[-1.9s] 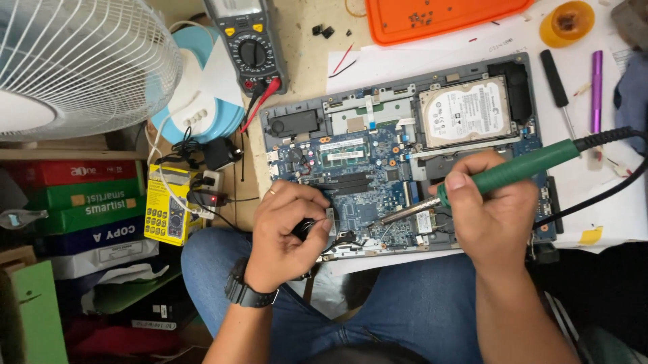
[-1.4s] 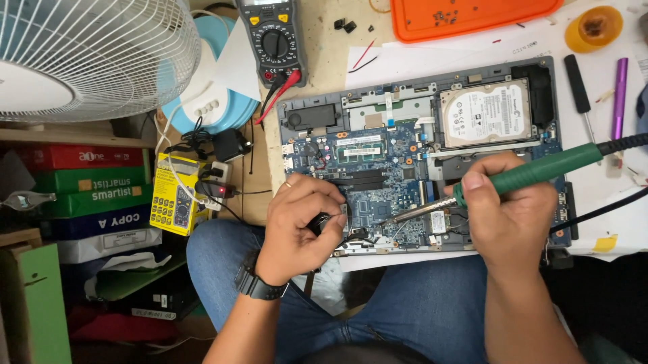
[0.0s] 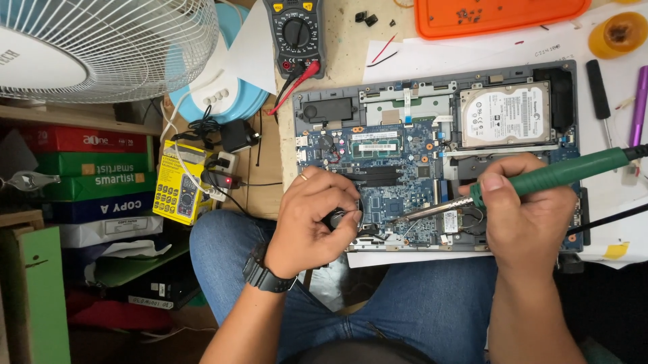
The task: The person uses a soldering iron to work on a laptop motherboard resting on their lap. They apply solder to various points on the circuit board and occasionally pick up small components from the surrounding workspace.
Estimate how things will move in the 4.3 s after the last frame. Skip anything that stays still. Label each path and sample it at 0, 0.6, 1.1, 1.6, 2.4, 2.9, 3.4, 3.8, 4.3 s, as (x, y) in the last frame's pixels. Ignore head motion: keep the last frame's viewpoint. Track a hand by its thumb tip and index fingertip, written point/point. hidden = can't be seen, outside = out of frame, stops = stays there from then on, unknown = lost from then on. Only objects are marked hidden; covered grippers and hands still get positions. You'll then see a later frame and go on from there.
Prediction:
green-handled soldering iron: (520, 184) (522, 183) (534, 181) (563, 223) outside outside outside outside outside
thin silver solder wire: (358, 212) (359, 211) (358, 210) (346, 205) (394, 59) (463, 1) (464, 29) stops
short black wire: (382, 61) (382, 61) (382, 61) (382, 61) hidden hidden hidden hidden (392, 26)
left hand: (355, 212)/(351, 217) (354, 211)/(351, 217) (354, 209)/(351, 214) (344, 205)/(343, 210) (392, 64)/(393, 69) (447, 1)/outside (419, 3)/outside (379, 45)/(379, 55) (378, 3)/(377, 15)
right hand: (487, 174)/(482, 187) (489, 174)/(483, 186) (505, 174)/(493, 181) (544, 207)/(527, 195) outside/(627, 282) outside outside outside outside

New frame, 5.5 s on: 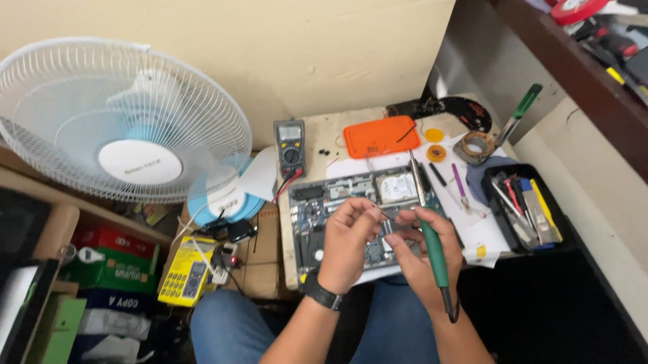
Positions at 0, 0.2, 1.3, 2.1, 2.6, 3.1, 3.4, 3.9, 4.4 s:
green-handled soldering iron: (430, 233) (419, 250) (406, 267) (406, 265) (427, 251) (428, 246) (464, 223) (502, 162) (491, 162)
short black wire: (383, 212) (378, 238) (358, 255) (366, 263) (353, 259) (378, 244) (410, 218) (425, 147) (432, 147)
left hand: (375, 210)/(375, 210) (371, 234)/(371, 234) (345, 246)/(351, 255) (349, 255)/(354, 269) (338, 250)/(344, 265) (361, 238)/(367, 237) (397, 214)/(396, 219) (418, 144)/(417, 143) (426, 139)/(425, 140)
right hand: (392, 237)/(417, 211) (389, 242)/(404, 229) (373, 254)/(382, 244) (387, 251)/(385, 243) (395, 252)/(414, 231) (392, 247)/(407, 233) (443, 221)/(447, 212) (491, 159)/(503, 150) (479, 154)/(486, 152)

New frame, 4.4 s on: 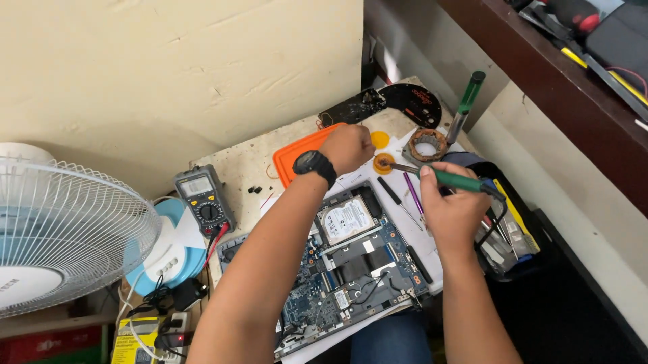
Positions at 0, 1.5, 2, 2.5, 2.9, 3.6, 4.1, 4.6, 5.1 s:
green-handled soldering iron: (441, 177) (443, 176) (445, 177) (451, 176) (439, 196) (421, 205) (412, 214) (407, 221) (446, 209)
short black wire: (378, 157) (382, 158) (382, 158) (346, 151) (336, 178) (336, 174) (325, 154) (318, 162) (315, 170)
left hand: (369, 148)/(368, 148) (377, 154)/(374, 151) (378, 156)/(374, 152) (338, 149)/(338, 148) (331, 172)/(330, 178) (326, 168)/(330, 171) (316, 153)/(318, 154) (308, 159)/(319, 154) (323, 166)/(330, 167)
right hand: (426, 169)/(433, 166) (430, 169)/(438, 164) (432, 170)/(441, 165) (438, 169)/(446, 163) (427, 191)/(432, 181) (408, 201)/(414, 183) (393, 212)/(391, 197) (388, 221)/(383, 212) (463, 209)/(443, 195)

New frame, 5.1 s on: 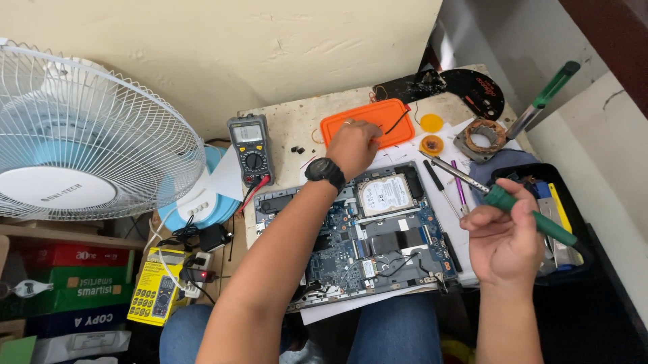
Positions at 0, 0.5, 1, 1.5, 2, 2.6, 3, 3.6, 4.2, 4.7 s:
green-handled soldering iron: (502, 199) (493, 202) (461, 192) (449, 198) (435, 200) (430, 199) stops
thin silver solder wire: (371, 140) (368, 138) (357, 147) stops
short black wire: (365, 140) (361, 148) (357, 156) (361, 156) stops
left hand: (372, 139)/(378, 141) (366, 132)/(378, 132) (342, 156)/(347, 152) (352, 158)/(354, 157) (355, 161)/(358, 161) stops
right hand: (523, 201)/(500, 185) (506, 199)/(490, 187) (460, 191)/(463, 178) (446, 197)/(454, 187) (423, 199)/(436, 187) (416, 198)/(430, 184) stops

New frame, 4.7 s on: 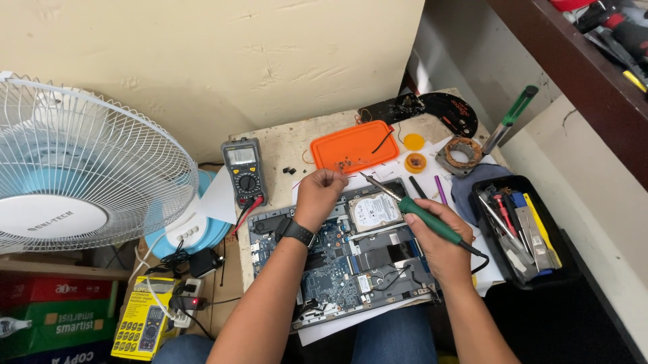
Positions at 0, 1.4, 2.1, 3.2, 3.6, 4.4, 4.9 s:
green-handled soldering iron: (416, 210) (413, 211) (427, 211) (451, 325) (445, 314) (437, 281) (417, 269)
short black wire: (352, 176) (352, 176) (351, 174) (303, 291) (306, 292) (315, 280) (322, 279)
left hand: (345, 180)/(346, 179) (343, 180)/(345, 179) (341, 178)/(345, 175) (295, 291)/(294, 292) (297, 294)/(302, 289) (307, 278)/(304, 275) (315, 277)/(315, 271)
right hand: (406, 216)/(417, 202) (403, 217)/(414, 203) (414, 212)/(425, 199) (445, 326)/(447, 314) (437, 313)/(442, 303) (435, 281)/(442, 272) (413, 266)/(423, 252)

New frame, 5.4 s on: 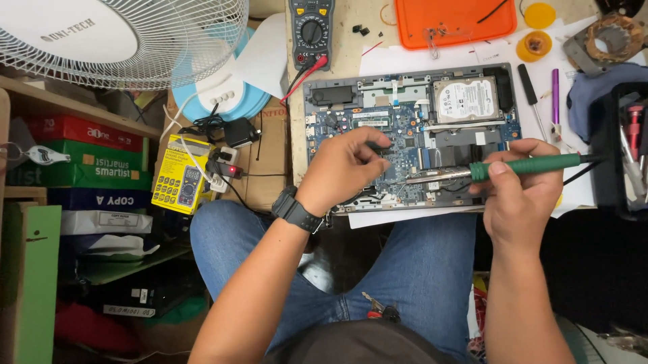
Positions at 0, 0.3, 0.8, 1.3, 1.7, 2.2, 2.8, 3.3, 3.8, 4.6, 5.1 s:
green-handled soldering iron: (501, 169) (501, 171) (500, 170) (500, 171) (492, 169) (493, 169) (493, 169) (489, 169) stops
left hand: (385, 164)/(387, 148) (388, 166)/(387, 157) stops
right hand: (498, 164)/(516, 147) (496, 171)/(517, 147) (495, 170)/(514, 147) (495, 173)/(518, 149) (489, 168)/(509, 146) (489, 169)/(511, 146) (488, 168)/(511, 145) (485, 168)/(507, 145) stops

